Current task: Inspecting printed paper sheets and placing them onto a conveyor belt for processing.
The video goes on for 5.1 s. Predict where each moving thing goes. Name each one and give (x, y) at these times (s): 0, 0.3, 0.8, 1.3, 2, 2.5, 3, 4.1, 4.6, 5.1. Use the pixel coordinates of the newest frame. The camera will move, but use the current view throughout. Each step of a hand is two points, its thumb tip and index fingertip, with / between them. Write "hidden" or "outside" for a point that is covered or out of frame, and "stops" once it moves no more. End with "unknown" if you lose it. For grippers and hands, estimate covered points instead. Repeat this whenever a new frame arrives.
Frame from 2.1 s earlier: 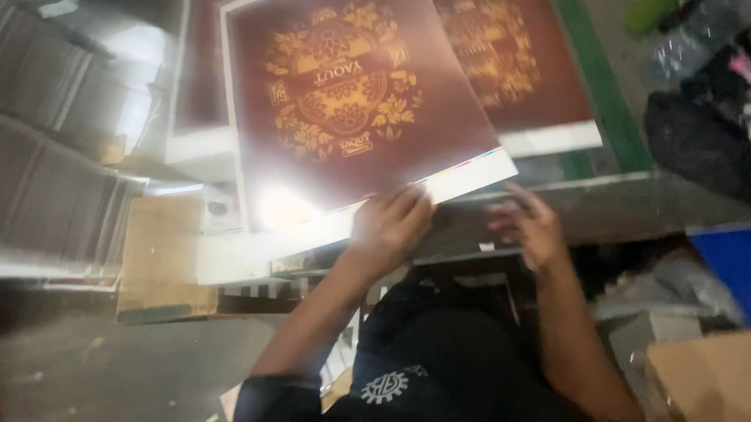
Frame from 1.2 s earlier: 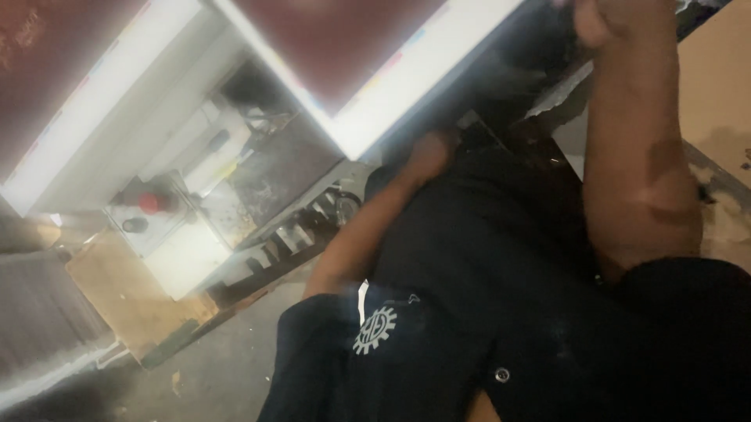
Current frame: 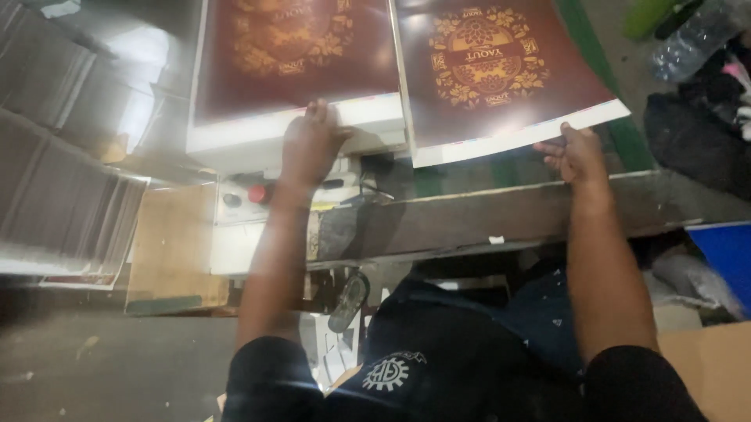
maroon and gold printed sheet: (488, 59) outside outside hidden hidden hidden hidden hidden hidden hidden
maroon and gold printed sheet: (293, 29) (270, 26) (313, 53) (438, 90) (466, 79) (451, 13) (451, 13) hidden hidden hidden
maroon and gold printed sheet: hidden hidden (188, 60) (188, 60) (254, 29) (263, 7) (381, 29) (462, 65) outside outside
maroon and gold printed sheet: hidden hidden hidden hidden hidden hidden (225, 22) (270, 25) (321, 21) (421, 64)
left hand: (352, 135)/(331, 112) (318, 131)/(300, 123) (404, 190)/(402, 181) (342, 145)/(329, 127) (324, 135)/(308, 134) (327, 122)/(328, 118) (423, 188)/(415, 165) (316, 122)/(316, 121) (436, 185)/(428, 172) (359, 137)/(345, 136)
right hand: (563, 122)/(555, 120) (523, 169)/(526, 156) (435, 193)/(423, 185) (554, 213)/(557, 199) (553, 167)/(558, 158) (485, 162)/(485, 151) (515, 184)/(512, 170) (561, 151)/(563, 143) (484, 186)/(480, 176) (574, 196)/(575, 180)

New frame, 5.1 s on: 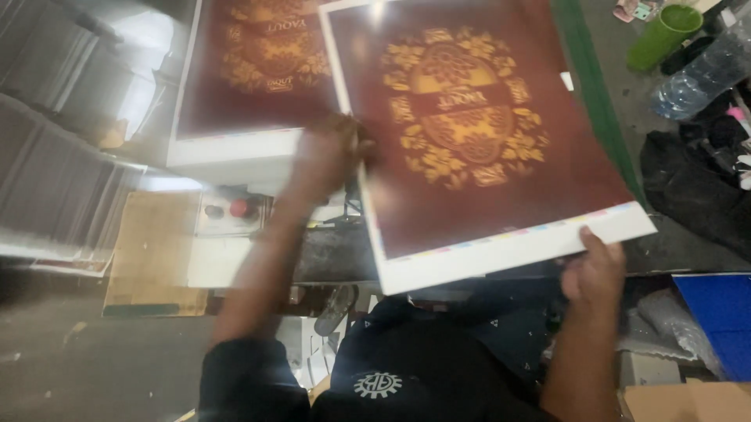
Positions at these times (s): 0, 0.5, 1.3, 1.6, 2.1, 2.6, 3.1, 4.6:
maroon and gold printed sheet: (464, 105) (508, 145) (524, 53) (524, 53) (524, 53) (524, 53) hidden hidden
maroon and gold printed sheet: (279, 35) (280, 38) (332, 67) (392, 85) (497, 131) (508, 152) (494, 100) (490, 28)
maroon and gold printed sheet: hidden hidden (201, 56) (201, 56) (201, 56) (278, 32) (320, 64) (522, 159)
maroon and gold printed sheet: hidden hidden hidden hidden hidden (349, 90) (349, 90) (287, 36)
left hand: (375, 149)/(361, 145) (334, 146)/(312, 127) (402, 187)/(399, 175) (480, 245)/(478, 221) (339, 156)/(326, 108) (292, 94)/(298, 97) (343, 159)/(343, 155) (322, 123)/(304, 123)
right hand: (581, 230)/(583, 213) (611, 259)/(616, 245) (556, 198)/(560, 187) (500, 216)/(494, 219) (617, 260)/(627, 239) (610, 268)/(618, 253) (582, 213)/(590, 202) (634, 294)/(639, 275)

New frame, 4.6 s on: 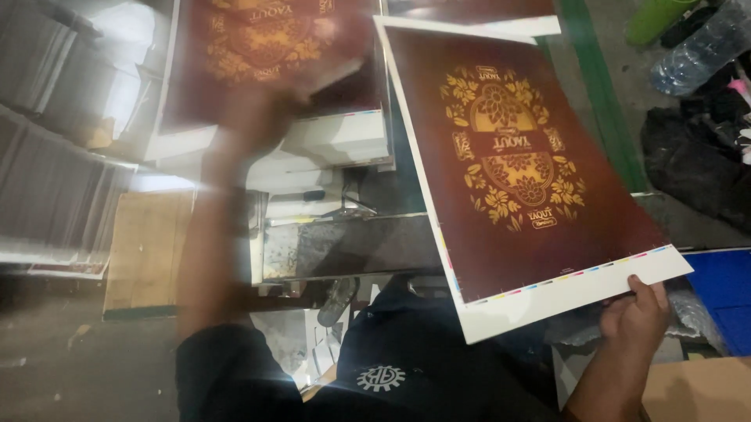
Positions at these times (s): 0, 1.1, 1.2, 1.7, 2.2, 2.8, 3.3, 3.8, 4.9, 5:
maroon and gold printed sheet: (516, 147) (485, 39) (485, 39) (485, 39) (485, 39) hidden hidden hidden hidden hidden
maroon and gold printed sheet: (272, 29) (313, 73) (342, 74) (452, 97) (515, 142) (493, 78) (509, 29) hidden hidden hidden
maroon and gold printed sheet: hidden (187, 55) (187, 55) (187, 55) (187, 55) (279, 12) (372, 83) (499, 109) (501, 82) (496, 67)
maroon and gold printed sheet: hidden hidden hidden hidden hidden (356, 82) (356, 82) (356, 82) (285, 20) (279, 15)
left hand: (313, 117)/(295, 117) (401, 201)/(395, 192) (432, 214)/(425, 207) (363, 161)/(358, 142) (329, 148)/(314, 123) (292, 94)/(297, 105) (467, 227)/(456, 223) (333, 148)/(313, 121) (303, 107)/(300, 109) (305, 102)/(303, 108)
right hand: (633, 278)/(639, 259) (503, 196)/(505, 181) (479, 213)/(471, 196) (578, 225)/(585, 204) (618, 265)/(624, 251) (576, 175)/(576, 169) (481, 220)/(458, 221) (601, 247)/(611, 229) (572, 197)/(589, 192) (548, 213)/(560, 198)

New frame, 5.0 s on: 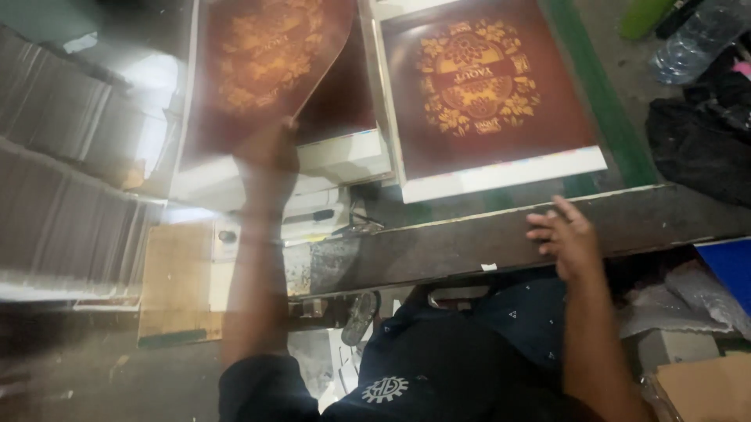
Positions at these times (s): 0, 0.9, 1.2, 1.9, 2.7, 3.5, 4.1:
maroon and gold printed sheet: (270, 53) (473, 121) (519, 156) (490, 98) hidden (437, 22) hidden
maroon and gold printed sheet: (343, 100) (343, 100) (343, 100) (303, 83) (454, 104) (502, 145) (479, 91)
left hand: (300, 126)/(299, 132) (334, 154)/(319, 125) (318, 157)/(304, 137) (345, 170)/(345, 166) (409, 213)/(399, 198) (349, 163)/(318, 130) (306, 128)/(308, 121)
right hand: (553, 214)/(565, 199) (601, 242)/(603, 225) (636, 269)/(639, 256) (582, 179)/(582, 173) (565, 231)/(571, 216) (631, 248)/(636, 233) (593, 196)/(607, 182)

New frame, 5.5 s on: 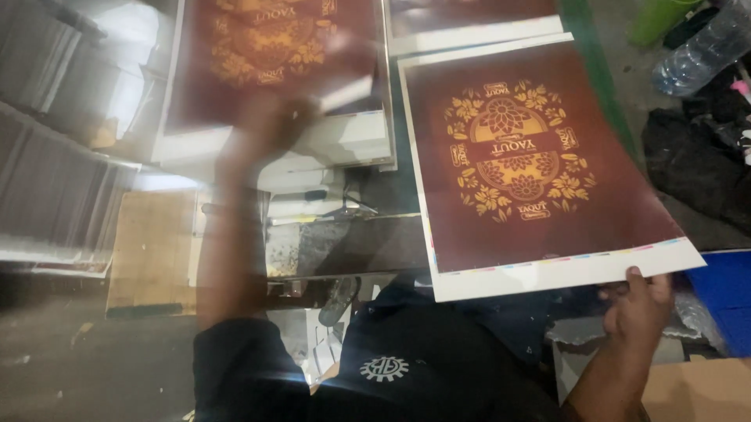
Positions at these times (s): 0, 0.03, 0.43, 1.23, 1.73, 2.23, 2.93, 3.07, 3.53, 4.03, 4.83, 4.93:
maroon and gold printed sheet: (514, 150) (514, 148) (493, 107) (480, 11) (480, 11) (480, 11) hidden hidden hidden hidden hidden hidden
maroon and gold printed sheet: (272, 30) (273, 29) (303, 56) (417, 97) (520, 135) (511, 143) (515, 62) (515, 62) (515, 62) (515, 62) hidden hidden
maroon and gold printed sheet: hidden hidden (270, 34) (270, 34) (270, 34) (304, 34) (359, 82) (384, 92) (475, 109) (526, 155) (504, 85) (504, 85)
maroon and gold printed sheet: hidden hidden hidden hidden hidden hidden (220, 42) (220, 42) (220, 42) (283, 28) (324, 79) (338, 83)
left hand: (321, 123)/(314, 120) (318, 115)/(317, 113) (351, 154)/(351, 155) (453, 222)/(448, 195) (338, 148)/(320, 108) (323, 115)/(324, 123) (431, 214)/(421, 211) (470, 233)/(457, 228) (373, 155)/(363, 142) (325, 122)/(316, 118) (395, 196)/(388, 191) (425, 214)/(415, 209)
right hand: (631, 267)/(638, 248) (629, 266)/(635, 247) (582, 209)/(586, 196) (530, 219)/(533, 196) (635, 264)/(644, 245) (610, 258)/(624, 241) (512, 227)/(510, 208) (493, 231)/(478, 219) (580, 240)/(588, 221) (625, 272)/(630, 260) (569, 221)/(579, 204) (531, 227)/(534, 209)

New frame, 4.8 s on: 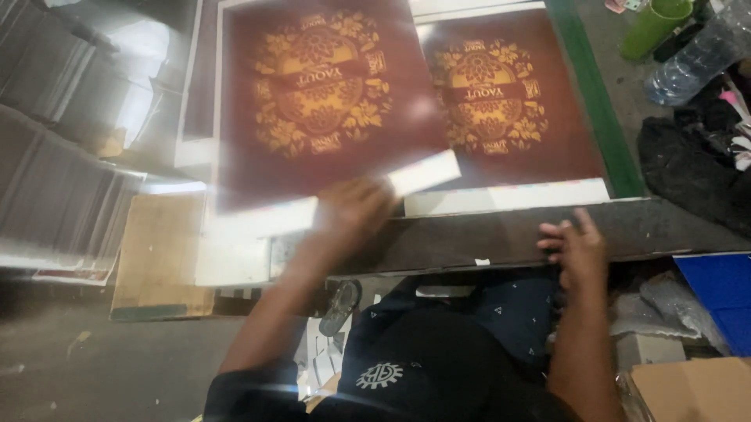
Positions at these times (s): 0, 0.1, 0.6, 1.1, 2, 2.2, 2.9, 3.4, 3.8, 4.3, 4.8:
maroon and gold printed sheet: (323, 84) (335, 89) (402, 114) (517, 147) (497, 117) (487, 89) (475, 57) (463, 27) (463, 27) hidden hidden
maroon and gold printed sheet: (202, 70) (202, 70) (202, 70) (202, 70) (308, 79) (312, 85) (454, 115) (524, 156) (514, 162) (485, 99) (477, 50)
left hand: (392, 198)/(386, 194) (422, 217)/(412, 212) (422, 199)/(414, 190) (342, 159)/(320, 116) (367, 177)/(364, 179) (383, 188)/(375, 187) (442, 215)/(450, 187) (333, 159)/(314, 119) (317, 147)/(305, 114) (332, 160)/(310, 139) (298, 104)/(303, 105)
right hand: (565, 224)/(574, 208) (528, 230)/(530, 213) (529, 233)/(521, 222) (640, 279)/(651, 258) (589, 205)/(592, 194) (577, 182)/(581, 172) (582, 237)/(593, 214) (664, 273)/(674, 254) (644, 269)/(653, 250) (574, 177)/(577, 169) (524, 215)/(525, 198)

